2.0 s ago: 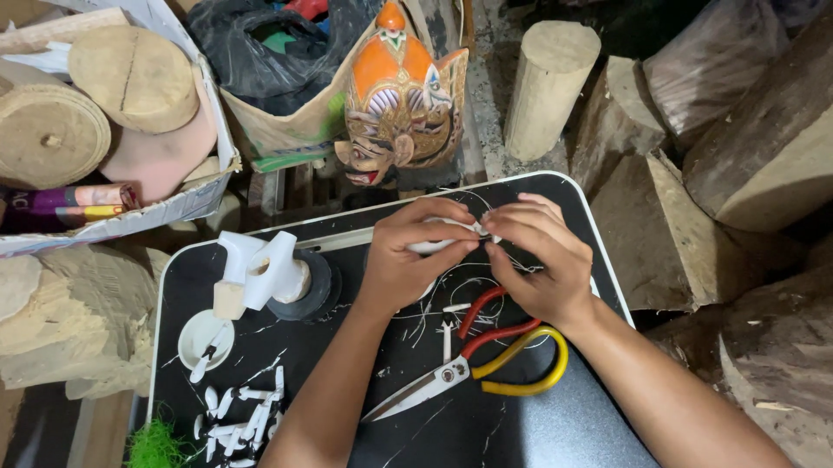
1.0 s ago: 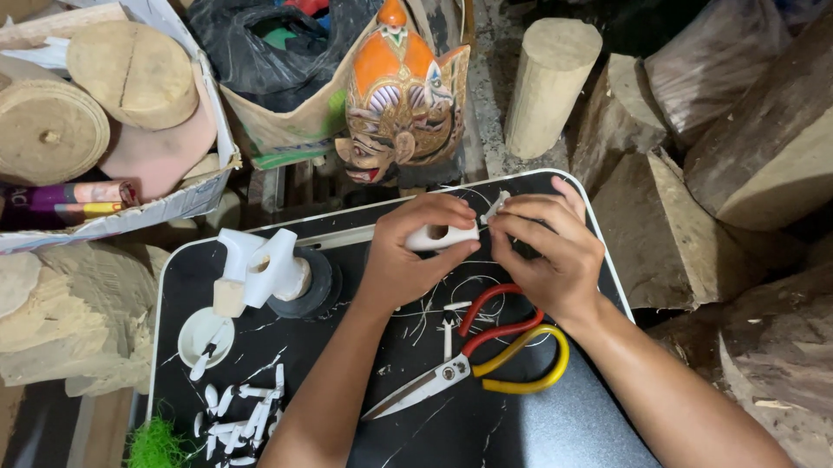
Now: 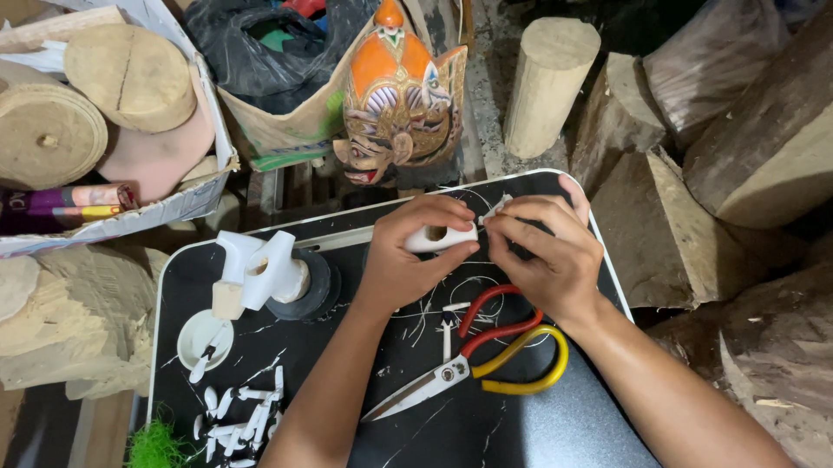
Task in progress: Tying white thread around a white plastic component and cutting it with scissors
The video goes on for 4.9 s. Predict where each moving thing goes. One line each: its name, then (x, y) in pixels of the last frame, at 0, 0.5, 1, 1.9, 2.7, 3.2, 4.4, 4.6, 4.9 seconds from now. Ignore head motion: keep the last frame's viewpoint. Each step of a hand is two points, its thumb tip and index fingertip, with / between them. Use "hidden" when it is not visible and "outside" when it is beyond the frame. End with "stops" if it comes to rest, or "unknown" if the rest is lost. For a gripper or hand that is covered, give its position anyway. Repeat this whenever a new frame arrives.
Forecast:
length of white thread: (479, 195) (480, 195) (480, 197) (480, 197) (477, 197) (479, 199) (486, 225) stops
right hand: (487, 220)/(488, 228) (490, 220)/(489, 226) (489, 220)/(488, 227) (482, 234)/(491, 213) (479, 232)/(479, 224) (478, 232)/(478, 224) (480, 234)/(486, 199) (488, 226)/(494, 184) (482, 226)/(488, 193)

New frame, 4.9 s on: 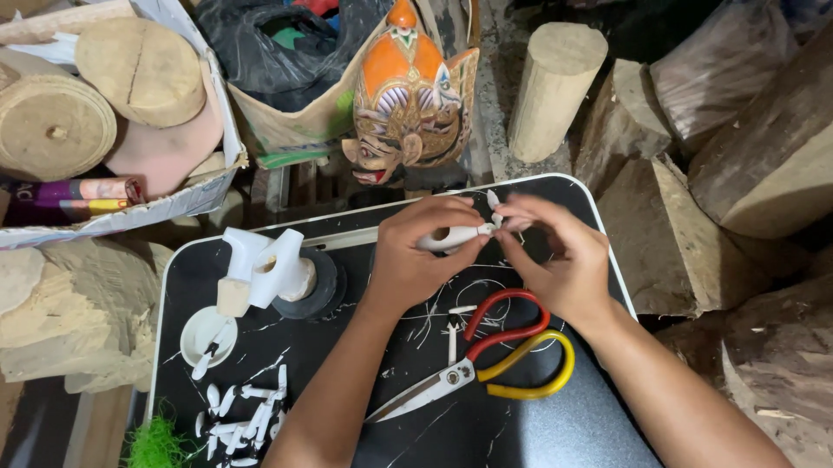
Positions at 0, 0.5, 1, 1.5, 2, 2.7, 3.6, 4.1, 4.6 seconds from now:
length of white thread: (495, 230) (494, 232) (496, 231) (497, 233) (496, 233) (493, 234) (497, 233) (496, 233) (468, 267)
left hand: (487, 235)/(483, 222) (491, 241)/(484, 210) (484, 234)/(480, 215) (484, 233)/(482, 214) (487, 235)/(486, 218) (489, 239)/(487, 222) (489, 235)/(487, 220) (489, 234)/(485, 219) (477, 223)/(472, 206)
right hand: (493, 230)/(501, 196) (496, 227)/(493, 223) (501, 228)/(496, 222) (497, 226)/(498, 216) (499, 227)/(495, 222) (495, 232)/(492, 228) (500, 232)/(498, 229) (498, 231)/(496, 226) (492, 274)/(485, 271)

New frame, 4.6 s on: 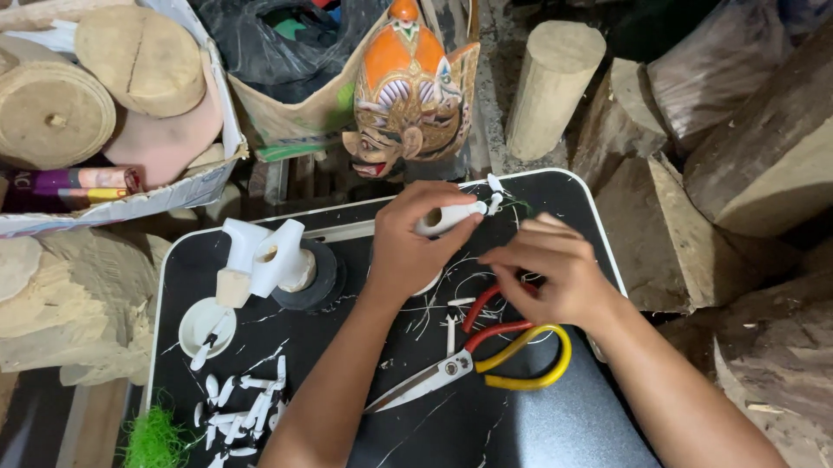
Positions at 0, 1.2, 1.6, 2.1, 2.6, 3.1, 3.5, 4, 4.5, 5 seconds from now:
length of white thread: (469, 259) (472, 252) (495, 232) (559, 197) (567, 179) (570, 194) (568, 202) (568, 193) stops
right hand: (492, 265)/(484, 263) (484, 254)/(484, 250) (513, 233)/(511, 224) (565, 203)/(569, 189) (566, 189)/(587, 167) (576, 194)/(583, 181) (578, 200)/(584, 196) (584, 194)/(592, 193) stops

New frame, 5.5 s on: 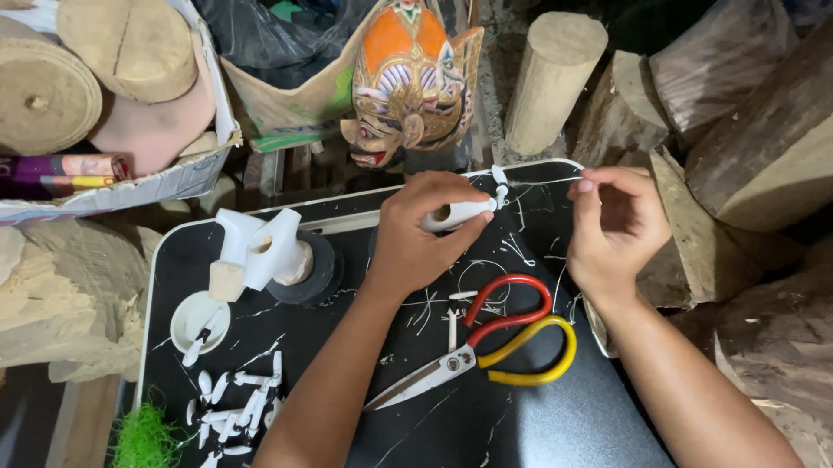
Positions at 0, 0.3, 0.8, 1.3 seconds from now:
length of white thread: (574, 179) (555, 182) (537, 183) (511, 199)
right hand: (587, 176)/(591, 173) (563, 180)/(563, 172) (555, 184)/(542, 164) (514, 203)/(512, 178)

